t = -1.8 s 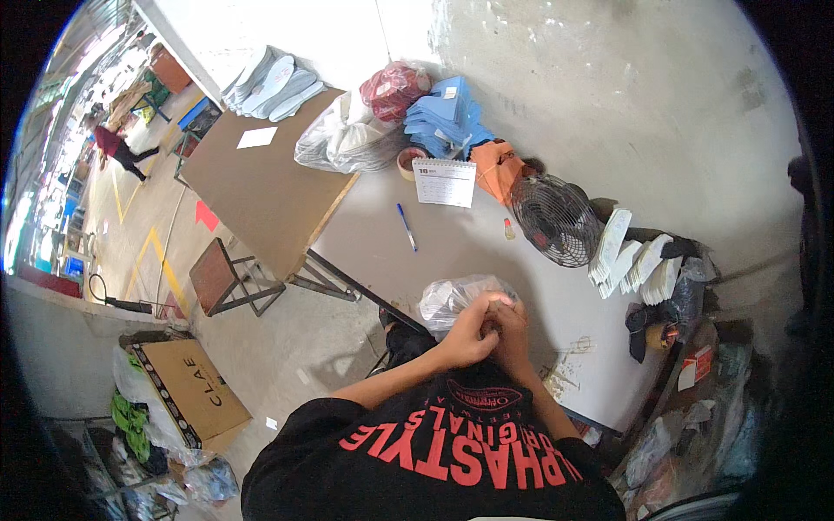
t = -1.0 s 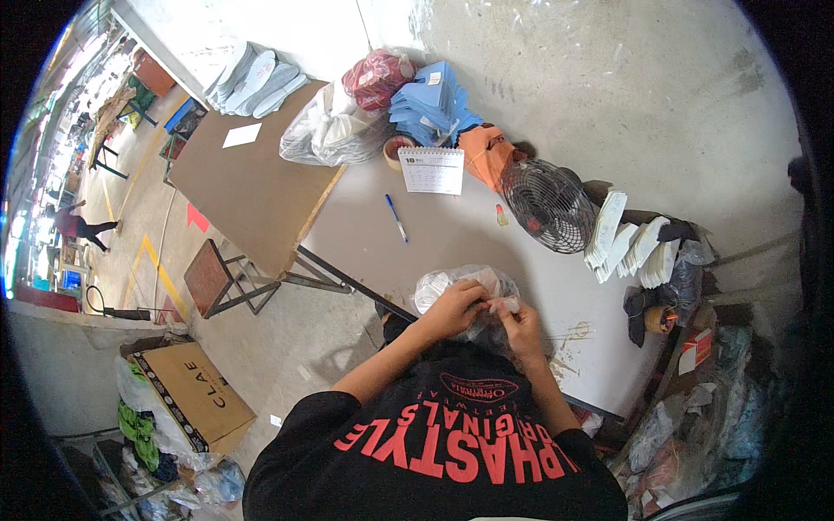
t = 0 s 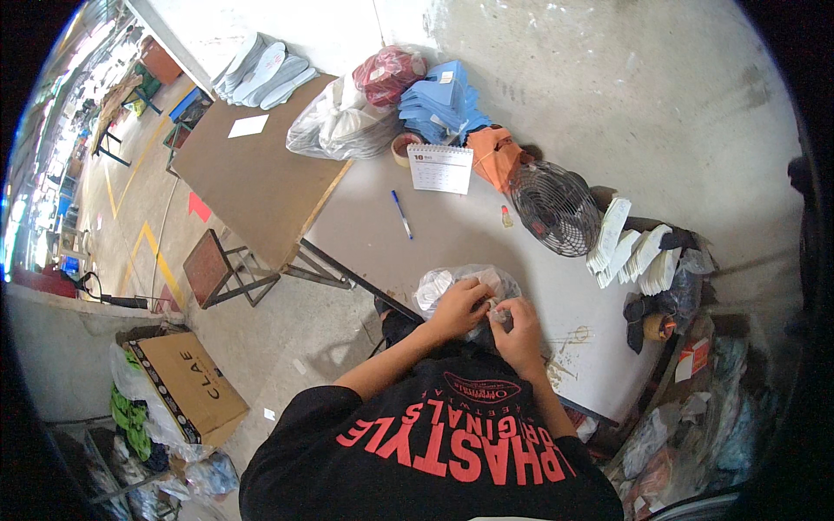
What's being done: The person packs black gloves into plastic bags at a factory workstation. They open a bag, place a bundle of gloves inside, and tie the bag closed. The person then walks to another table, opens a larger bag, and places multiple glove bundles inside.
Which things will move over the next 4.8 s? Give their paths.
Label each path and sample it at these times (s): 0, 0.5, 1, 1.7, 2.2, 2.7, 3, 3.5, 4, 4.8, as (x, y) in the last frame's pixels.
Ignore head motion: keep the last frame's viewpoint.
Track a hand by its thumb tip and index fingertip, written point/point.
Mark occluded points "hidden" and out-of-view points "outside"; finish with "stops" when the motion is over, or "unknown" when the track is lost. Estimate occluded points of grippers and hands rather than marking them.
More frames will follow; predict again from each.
clear plastic bag of white pieces: (467, 300) (466, 297) (471, 298) (592, 353) (630, 382) (627, 386) (627, 386) (628, 382) (676, 423) (699, 393)
left hand: (487, 307)/(486, 297) (492, 296)/(483, 297) (473, 282)/(473, 278) (408, 241)/(408, 231) (394, 234)/(390, 220) (393, 223)/(384, 213) (383, 219)/(373, 209) (394, 252)/(393, 243) (400, 259)/(398, 249) (413, 281)/(418, 254)
right hand: (493, 316)/(500, 309) (493, 322)/(497, 317) (480, 330)/(487, 307) (604, 365)/(609, 372) (628, 391)/(647, 394) (608, 322)/(627, 320) (614, 324)/(629, 320) (621, 389)/(636, 399) (693, 439)/(698, 445) (657, 286)/(666, 280)

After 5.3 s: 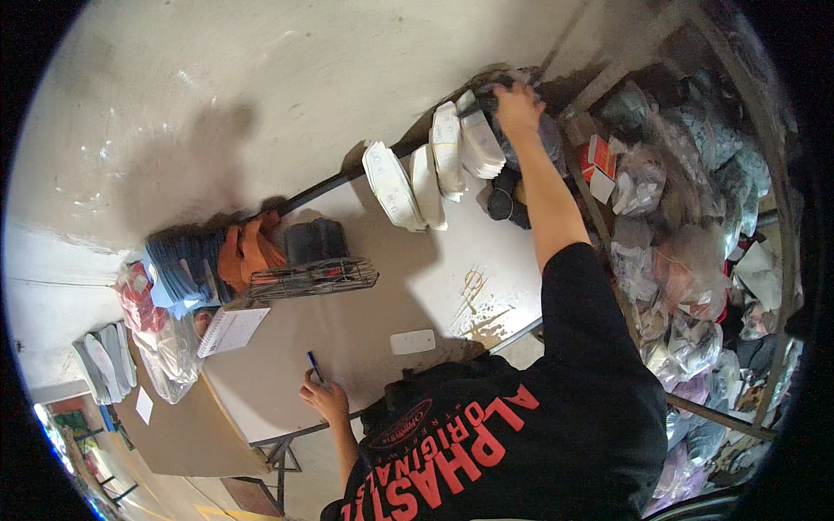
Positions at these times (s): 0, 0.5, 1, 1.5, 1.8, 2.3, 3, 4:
clear plastic bag of dark pieces: (528, 128) (572, 81) (462, 313) (451, 345) (470, 343) (447, 345) (452, 342) (438, 351)
black fabric bundle: (504, 204) (504, 204) (504, 204) (504, 204) (504, 204) (504, 204) (498, 225) (457, 341)
dark gray fabric piece: (491, 99) (610, 86) (530, 304) (428, 303) (458, 334) hidden hidden hidden
left hand: (328, 389)/(309, 371) (329, 384)/(307, 369) (364, 365)/(356, 348) (408, 326)/(402, 315) (438, 356)/(427, 303) (421, 382)/(389, 324) (419, 382)/(396, 334) (408, 388)/(373, 327)
right hand: (503, 101)/(499, 92) (606, 51)/(605, 37) (496, 299)/(493, 270) (454, 324)/(466, 308) (483, 360)/(490, 344) (484, 308)/(482, 284) (494, 252)/(509, 224) (469, 369)/(447, 354)

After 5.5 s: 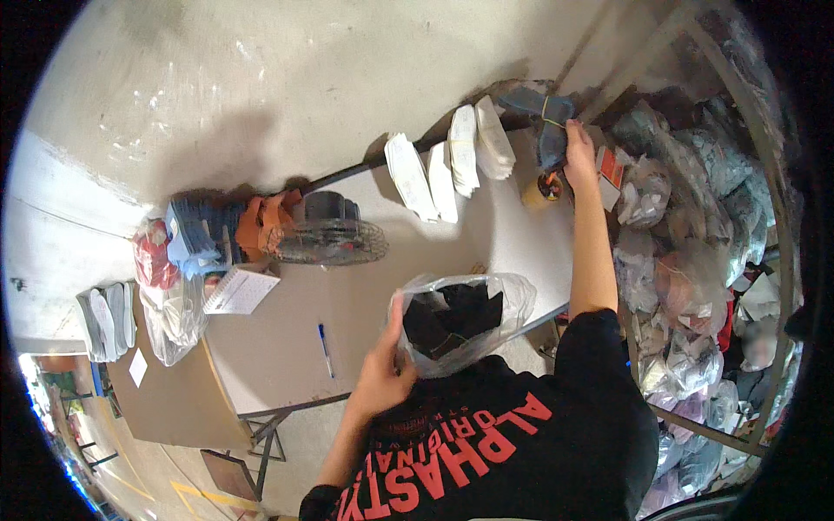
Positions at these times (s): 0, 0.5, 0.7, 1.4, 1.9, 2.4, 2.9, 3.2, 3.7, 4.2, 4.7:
clear plastic bag of dark pieces: (459, 320) (448, 332) (447, 333) (456, 337) (462, 335) (456, 328) (438, 301) (438, 299) (413, 339) (402, 333) (407, 334)
blue-gray banded fabric bundle: (543, 116) (432, 318) (424, 326) (446, 341) hidden hidden hidden hidden hidden hidden hidden
left hand: (404, 366)/(395, 301) (406, 350)/(386, 288) (402, 350)/(384, 287) (395, 342)/(399, 305) (452, 339)/(438, 317) (429, 298)/(420, 296) (414, 342)/(409, 340) (399, 343)/(398, 344) (426, 347)/(422, 342) (382, 356)/(383, 359) (391, 364)/(397, 357)
right hand: (572, 119)/(561, 119) (477, 333)/(451, 323) (468, 344)/(433, 342) (475, 383)/(471, 359) (455, 393)/(455, 378) (507, 320)/(507, 321) (498, 262)/(499, 272) (492, 273)/(510, 270) (435, 309)/(438, 315) (403, 379)/(415, 362) (389, 351)/(394, 349)

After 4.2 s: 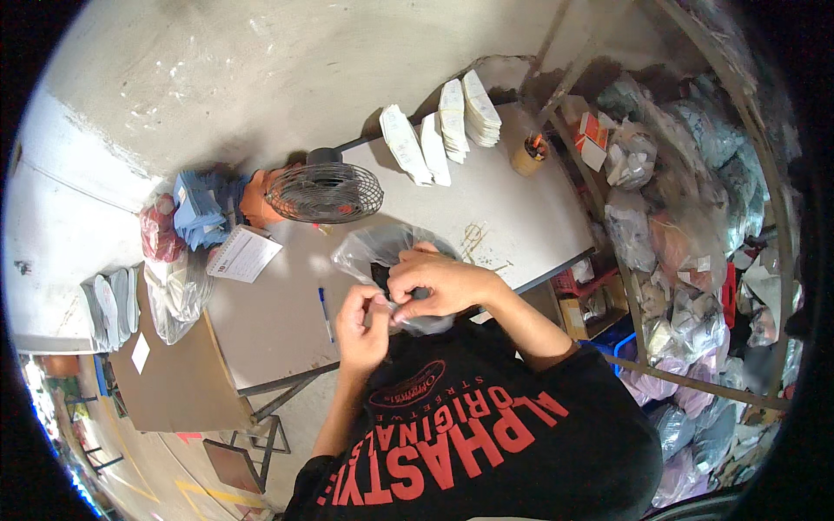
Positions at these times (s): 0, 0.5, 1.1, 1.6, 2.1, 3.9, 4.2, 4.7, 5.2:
clear plastic bag of dark pieces: (397, 271) (402, 276) (403, 276) (391, 285) (390, 284) (389, 283) stops
left hand: (379, 298)/(379, 300) (387, 306)/(394, 300) (372, 273)/(381, 264) (412, 273)/(401, 253) (388, 262)/(385, 258) (375, 289)/(381, 268) (361, 279)/(359, 257) (371, 281)/(362, 256) (370, 291)/(346, 258)
right hand: (399, 318)/(411, 299) (385, 290)/(391, 293) (412, 236)/(394, 229) (425, 240)/(389, 208) (401, 280)/(393, 261) (373, 289)/(374, 277) (369, 309)/(372, 290) (359, 281)/(367, 285) (366, 274)/(361, 280)

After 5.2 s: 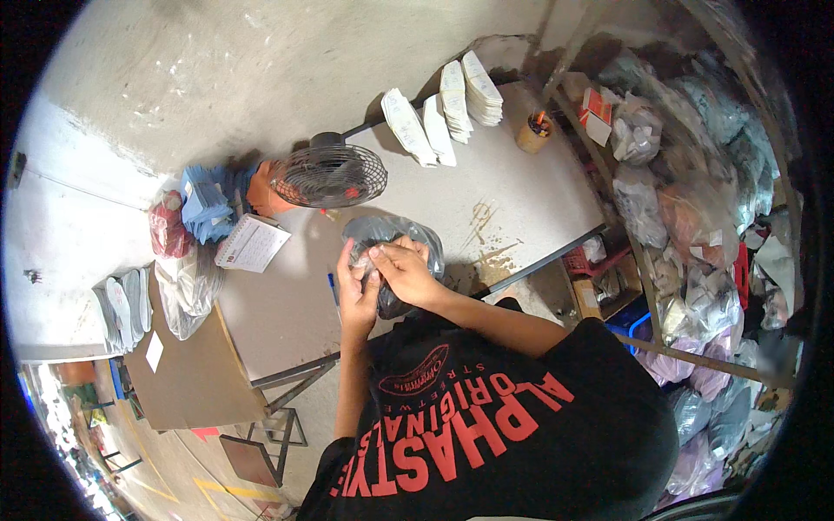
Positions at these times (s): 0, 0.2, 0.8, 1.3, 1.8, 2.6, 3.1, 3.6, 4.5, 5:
clear plastic bag of dark pieces: (391, 260) (394, 263) (390, 262) (393, 262) (391, 259) (388, 257) (397, 265) (410, 262) (403, 261) (399, 263)
left hand: (377, 271)/(353, 240) (369, 273)/(348, 237) (378, 276)/(355, 250) (371, 274)/(372, 267) (351, 255)/(359, 262) (360, 242)/(363, 246) (404, 266)/(404, 272) (400, 273)/(402, 277) (406, 257)/(411, 257) (396, 254)/(392, 231)
right hand: (373, 254)/(369, 261) (374, 259)/(367, 267) (381, 272)/(378, 265) (389, 278)/(381, 268) (387, 288)/(377, 276) (404, 279)/(408, 274) (419, 231)/(425, 235) (433, 235)/(442, 235) (419, 266)/(414, 252) (412, 268)/(409, 261)

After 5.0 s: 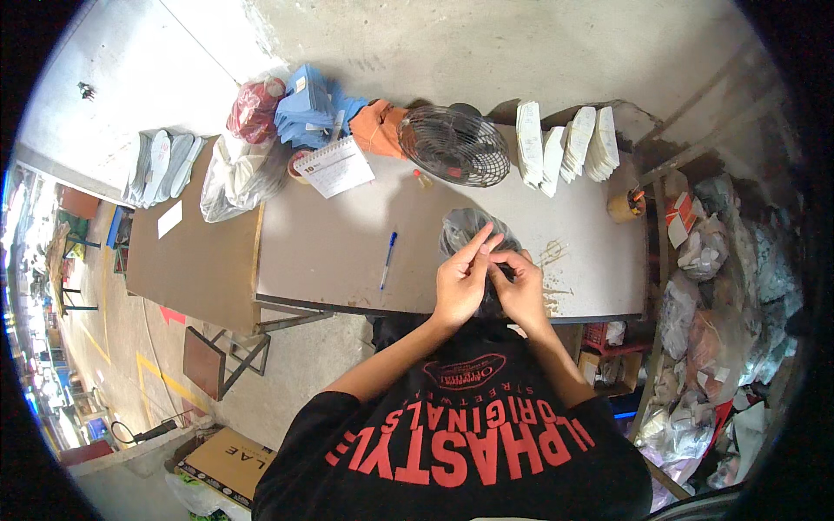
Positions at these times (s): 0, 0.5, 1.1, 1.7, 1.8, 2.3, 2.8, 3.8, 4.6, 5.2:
clear plastic bag of dark pieces: (481, 257) (485, 257) (490, 258) (489, 255) (489, 255) (488, 255) (483, 257) (493, 256) (682, 192) (637, 149)
left hand: (487, 247)/(490, 225) (482, 263)/(486, 252) (490, 263)/(491, 255) (489, 262)/(490, 253) (489, 261)/(490, 252) (490, 259)/(490, 248) (482, 256)/(480, 252) (483, 248)/(485, 242) (360, 275)/(361, 268) (367, 275)/(368, 269)
right hand: (488, 267)/(489, 260) (493, 258)/(494, 256) (502, 267)/(498, 265) (503, 266)/(503, 255) (502, 267)/(505, 257) (501, 268)/(505, 266) (495, 269)/(499, 268) (491, 277)/(506, 264) (702, 202)/(710, 199) (653, 166)/(660, 153)

